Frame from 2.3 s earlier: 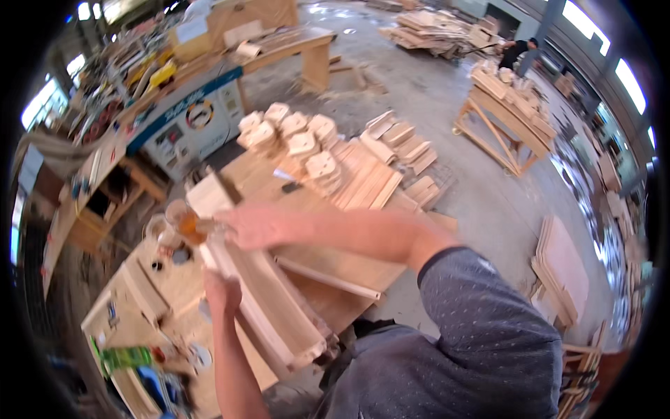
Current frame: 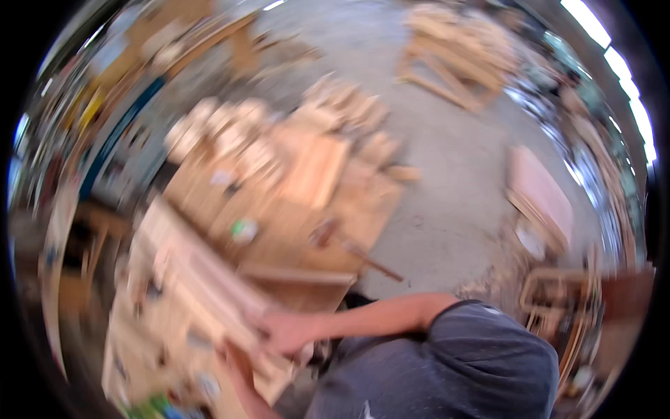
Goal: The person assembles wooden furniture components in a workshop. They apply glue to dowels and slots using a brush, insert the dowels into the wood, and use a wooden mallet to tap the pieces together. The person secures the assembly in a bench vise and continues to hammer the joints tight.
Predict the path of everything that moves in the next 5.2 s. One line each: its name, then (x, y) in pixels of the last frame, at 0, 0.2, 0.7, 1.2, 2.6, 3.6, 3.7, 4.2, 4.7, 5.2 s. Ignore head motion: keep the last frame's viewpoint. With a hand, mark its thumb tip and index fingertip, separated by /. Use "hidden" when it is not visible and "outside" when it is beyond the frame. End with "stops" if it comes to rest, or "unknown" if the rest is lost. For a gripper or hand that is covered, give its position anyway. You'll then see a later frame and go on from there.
grooved wooden rail: (296, 275) (296, 275) (289, 271) (295, 261) hidden hidden hidden hidden hidden (315, 356)
left hand: (224, 340)/(224, 336) (237, 336)/(228, 330) (229, 369)/(223, 363) (250, 382)/(234, 373) (369, 418)/(371, 417) outside outside outside outside (260, 409)/(266, 403)
right hand: (260, 349)/(248, 309) (271, 335)/(256, 297) (301, 284)/(294, 262) (316, 267)/(310, 268) (354, 341)/(352, 330) (319, 405)/(320, 401) (320, 405)/(320, 401) outside/(320, 417) outside outside/(315, 412)

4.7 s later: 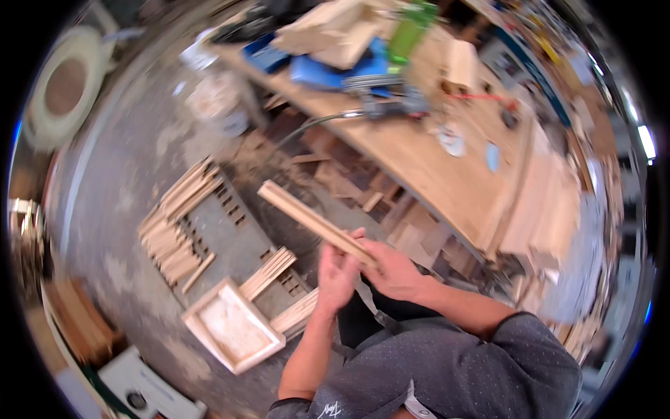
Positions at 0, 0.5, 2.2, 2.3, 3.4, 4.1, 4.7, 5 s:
grooved wooden rail: (319, 225) (494, 206) (433, 90) (434, 90) (450, 87) (457, 85) (416, 68) (421, 60)
red-handled glue brush: (484, 97) (484, 97) (485, 86) (485, 87) (498, 76) (515, 83) (523, 140) (542, 143)
left hand: (350, 250)/(345, 236) (444, 201)/(449, 210) (407, 107)/(412, 120) (407, 106)/(413, 121) (421, 105)/(426, 124) (429, 101)/(431, 118) (418, 26)/(430, 30) (431, 24)/(441, 30)
right hand: (360, 268)/(356, 243) (452, 266)/(448, 270) (470, 90)/(465, 97) (472, 90)/(467, 98) (494, 81)/(488, 86) (515, 91)/(509, 89) (537, 145)/(529, 144) (545, 150)/(541, 147)

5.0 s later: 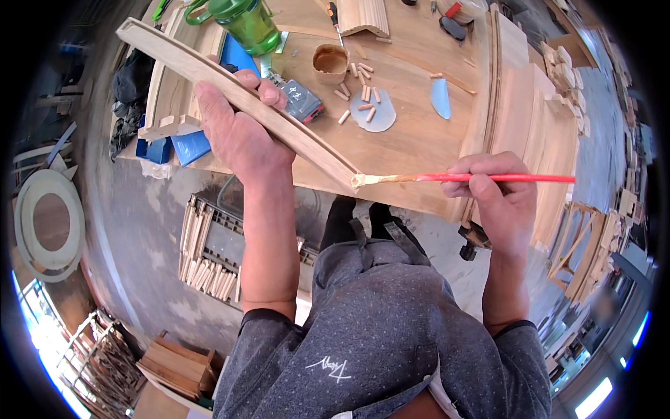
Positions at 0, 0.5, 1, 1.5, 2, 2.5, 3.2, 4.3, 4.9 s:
curved fluted wooden panel assembly: (555, 152) (555, 152) (555, 152) (543, 180) (539, 177) (542, 179) (541, 172) (548, 171) (547, 172)
grooved wooden rail: (246, 100) (304, 69) (489, 98) (512, 153) (510, 153) (512, 155) (502, 155) stops
red-handled glue brush: (465, 178) (506, 246) (578, 259) (572, 285) (575, 280) (573, 295) (614, 167) (610, 135) (612, 108)
left hand: (195, 89)/(223, 62) (280, 61)/(293, 33) (504, 83)/(492, 61) (516, 182)/(511, 156) (513, 183)/(509, 156) (515, 184)/(510, 157) (508, 186)/(500, 155) stops
right hand: (477, 177)/(472, 168) (476, 234)/(471, 232) (580, 262)/(582, 255) (571, 285)/(572, 279) (572, 278)/(574, 273) (567, 289)/(570, 289) (615, 162)/(612, 157) (606, 132)/(603, 130) (605, 112)/(603, 111)

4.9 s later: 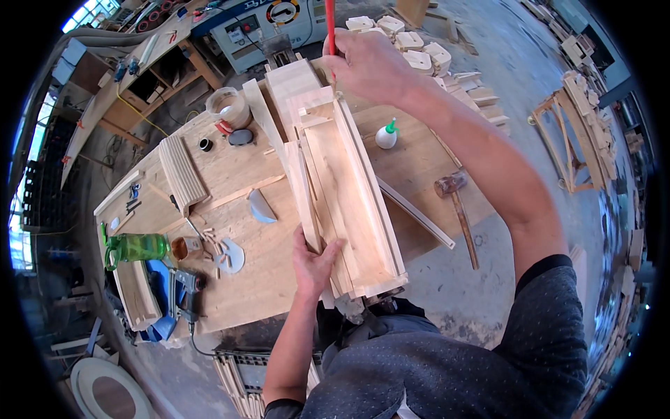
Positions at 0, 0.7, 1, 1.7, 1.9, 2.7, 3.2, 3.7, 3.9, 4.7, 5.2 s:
mallet with amber head and wooden handle: (460, 207) (460, 207) (460, 207) (460, 207) (460, 207) (460, 207) (460, 207) (460, 207) (457, 197) (446, 175) (367, 104)
curved fluted wooden panel assembly: (349, 197) (349, 200) (350, 201) (353, 184) stops
grooved wooden rail: (308, 220) (315, 219) (320, 217) (219, 295) (202, 309) (312, 211) (333, 206) (342, 188) (349, 182) (343, 187) (345, 177)
red-handled glue brush: (331, 37) (375, 41) (371, 40) (170, 224) (178, 242) hidden hidden hidden hidden hidden hidden
left hand: (340, 240)/(315, 221) (342, 237)/(320, 218) (347, 236)/(325, 215) (217, 304)/(228, 290) (192, 315)/(207, 295) (322, 201)/(299, 191) (335, 166)/(338, 173) (354, 181)/(335, 175) (361, 178)/(343, 171) (354, 185)/(331, 171) (356, 164)/(332, 148)
right hand: (324, 58)/(333, 56) (358, 45)/(370, 55) (357, 38)/(369, 55) (168, 234)/(174, 230) (173, 242)/(175, 230) (360, 186)/(357, 183) (376, 168)/(369, 171) (427, 174)/(427, 169) (446, 205)/(452, 188) (440, 188)/(439, 181) (336, 124)/(331, 110)

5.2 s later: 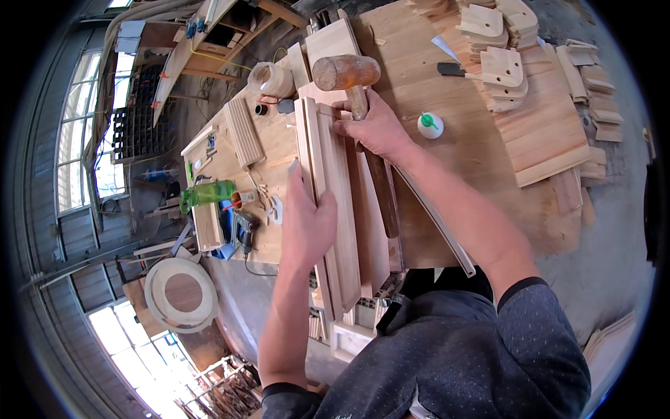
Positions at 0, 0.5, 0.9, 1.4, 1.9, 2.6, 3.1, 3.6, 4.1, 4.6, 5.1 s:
mallet with amber head and wooden handle: (360, 110) (338, 112) (326, 109) (323, 109) (347, 107) (307, 75) (311, 72) (311, 79) (310, 92) (311, 68) (322, 105)
curved fluted wooden panel assembly: (337, 204) (325, 204) (316, 214) (314, 218) (328, 196) (324, 208) (324, 209) (322, 209) (316, 212) (311, 205) (306, 208)
grooved wooden rail: (314, 204) (297, 195) (304, 184) (303, 181) (308, 194) (334, 204) (337, 203) (335, 203) (328, 208) (327, 197) (318, 204)
left hand: (328, 191)/(313, 166) (315, 154)/(299, 152) (314, 161)/(297, 147) (319, 163)/(293, 150) (315, 159)/(297, 156) (326, 152)/(315, 145) (327, 153)/(316, 143) (325, 149)/(314, 145) (329, 164)/(312, 155) (326, 179)/(312, 169) (329, 243)/(311, 234)
right hand: (334, 128)/(345, 100) (321, 131)/(338, 109) (322, 134)/(334, 114) (318, 135)/(332, 115) (344, 113)/(353, 99) (328, 85)/(292, 71) (329, 82)/(293, 69) (332, 83)/(298, 72) (328, 107)/(305, 85) (315, 98)/(300, 70) (317, 146)/(291, 111)

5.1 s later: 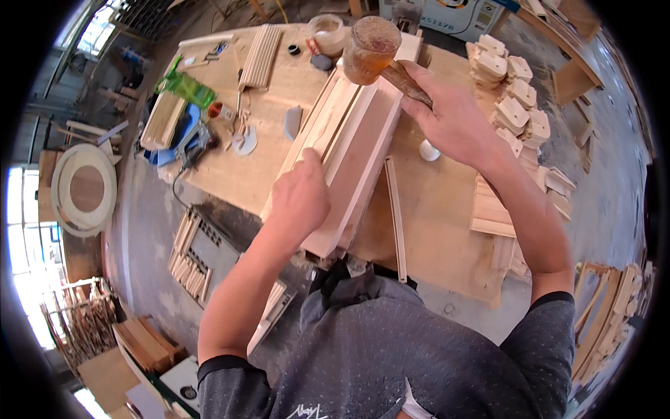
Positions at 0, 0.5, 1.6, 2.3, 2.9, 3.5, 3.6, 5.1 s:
mallet with amber head and wooden handle: (400, 78) (350, 129) (375, 97) (441, 84) (465, 84) (453, 100) (456, 99) (500, 94)
curved fluted wooden panel assembly: (319, 141) (319, 148) (258, 156) (257, 141) (255, 141) (255, 139) (255, 138) (261, 135)
grooved wooden rail: (333, 145) (328, 154) (272, 137) (318, 109) (314, 120) (311, 120) (312, 118) (306, 118)
left hand: (318, 185)/(308, 167) (307, 199)/(302, 190) (231, 191)/(199, 158) (287, 99)/(280, 28) (293, 101)/(292, 50) (293, 97)/(285, 62) (294, 97)/(284, 63) (252, 127)/(273, 43)
right hand: (411, 97)/(404, 63) (370, 150)/(355, 115) (373, 123)/(386, 72) (451, 96)/(424, 66) (477, 107)/(454, 62) (473, 113)/(438, 84) (475, 114)/(441, 83) (509, 102)/(475, 81)

